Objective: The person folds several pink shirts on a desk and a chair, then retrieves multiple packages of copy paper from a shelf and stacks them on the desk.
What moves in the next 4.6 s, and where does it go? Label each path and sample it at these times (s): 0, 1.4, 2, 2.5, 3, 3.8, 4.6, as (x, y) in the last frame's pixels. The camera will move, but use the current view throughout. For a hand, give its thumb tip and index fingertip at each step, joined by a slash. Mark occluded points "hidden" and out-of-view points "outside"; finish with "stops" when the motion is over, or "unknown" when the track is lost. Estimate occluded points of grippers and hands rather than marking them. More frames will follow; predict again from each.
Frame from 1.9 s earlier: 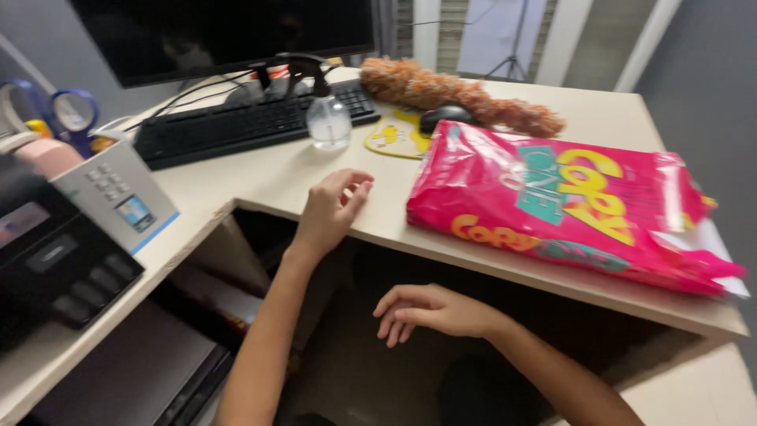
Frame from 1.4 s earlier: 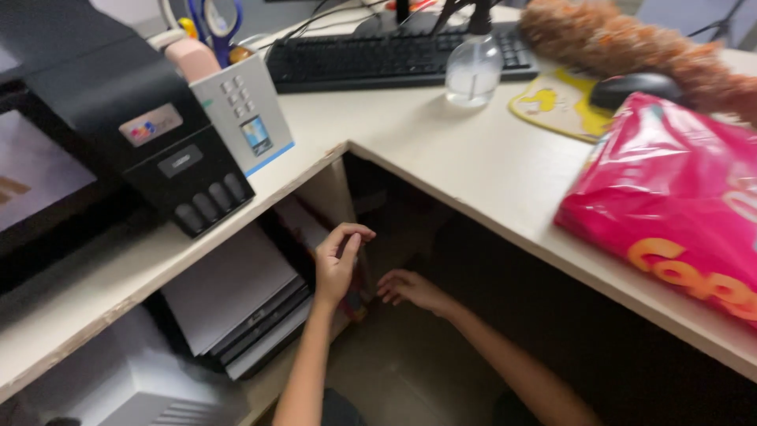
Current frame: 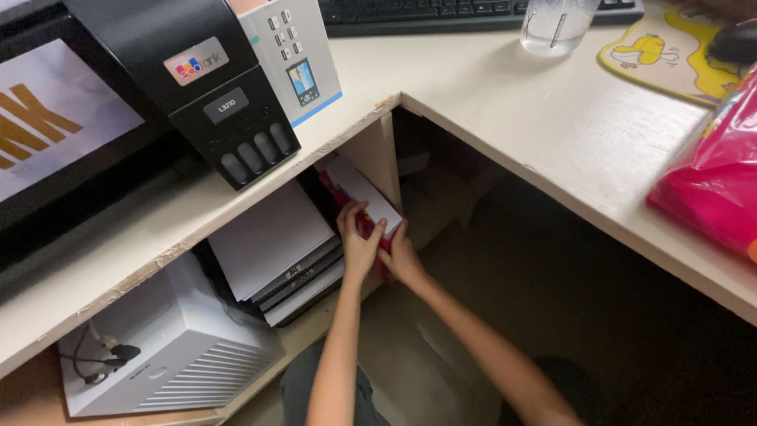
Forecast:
pink copy paper package: (361, 211) (380, 256) (406, 292) (453, 297) (708, 287) outside outside
left hand: (383, 221)/(364, 204) (378, 299)/(395, 299) (409, 328)/(429, 329) (416, 328)/(412, 309) (474, 295)/(471, 254) outside outside
right hand: (378, 248)/(399, 217) (396, 292)/(423, 266) (433, 334)/(457, 305) (517, 400)/(567, 357) outside unknown

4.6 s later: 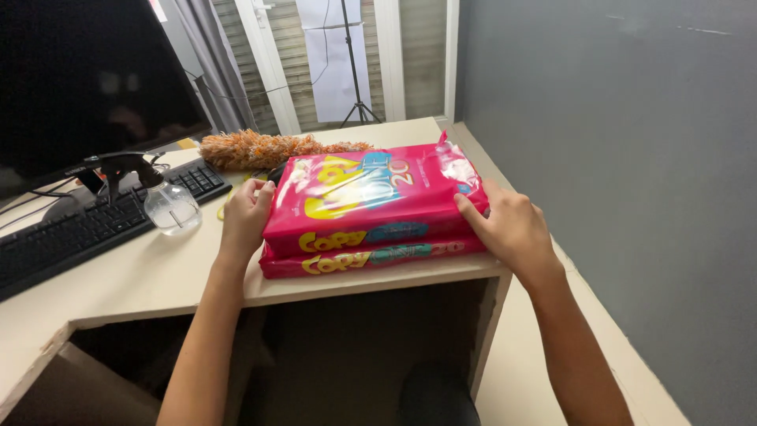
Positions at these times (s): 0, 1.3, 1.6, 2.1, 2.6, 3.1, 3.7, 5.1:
pink copy paper package: (373, 195) (174, 319) stops
left hand: (270, 184)/(271, 191) outside outside outside outside outside outside outside
right hand: (456, 197)/(483, 201) outside outside outside outside outside outside outside

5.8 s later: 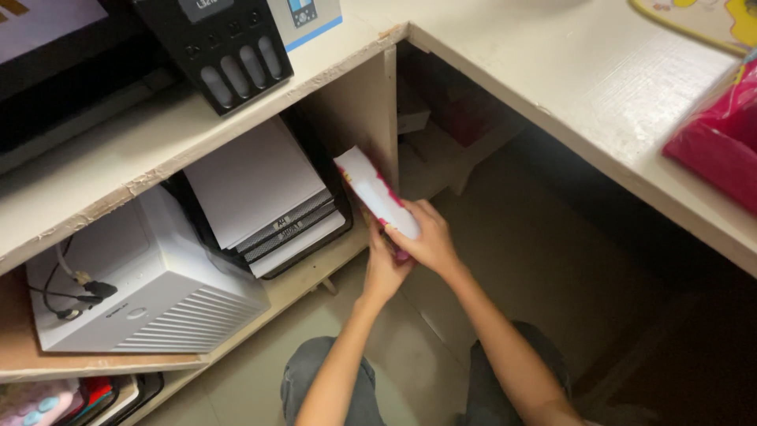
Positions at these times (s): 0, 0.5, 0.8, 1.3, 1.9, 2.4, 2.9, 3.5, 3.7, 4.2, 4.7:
pink copy paper package: (375, 199) (373, 201) (374, 202) (379, 211) (518, 216) hidden outside hidden hidden hidden hidden
left hand: (417, 258)/(372, 215) (407, 250)/(366, 214) (405, 248)/(365, 215) (407, 242)/(371, 224) outside/(506, 115) unknown
right hand: (392, 230)/(405, 200) (377, 255)/(405, 213) (380, 247)/(402, 212) (386, 251)/(404, 215) unknown

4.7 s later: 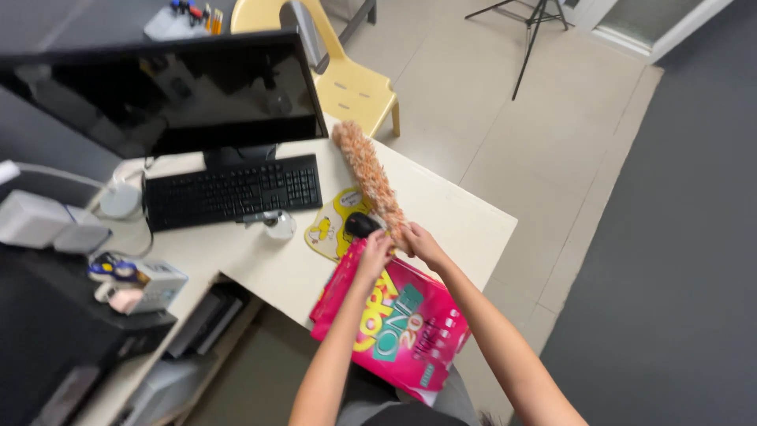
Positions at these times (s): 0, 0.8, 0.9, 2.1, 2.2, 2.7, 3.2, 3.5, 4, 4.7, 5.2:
pink copy paper package: (394, 322) (369, 305) (368, 302) (423, 272) (434, 263) (457, 200) (452, 189) (464, 182) stops
orange fluffy duster: (373, 183) (313, 191) stops
left hand: (389, 237)/(387, 230) (298, 288)/(263, 296) (322, 311)/(289, 322) (404, 291)/(387, 301) (414, 278)/(394, 289) (440, 206)/(419, 212) (431, 195)/(411, 209) (445, 207)/(418, 212) (459, 267)/(428, 261) outside outside
right hand: (402, 227)/(399, 234) (372, 272)/(377, 241) (373, 274)/(379, 252) (426, 241)/(425, 221) (439, 231)/(437, 213) (470, 167)/(465, 163) (461, 159)/(463, 126) (463, 192)/(452, 173) (458, 220)/(441, 205) outside outside

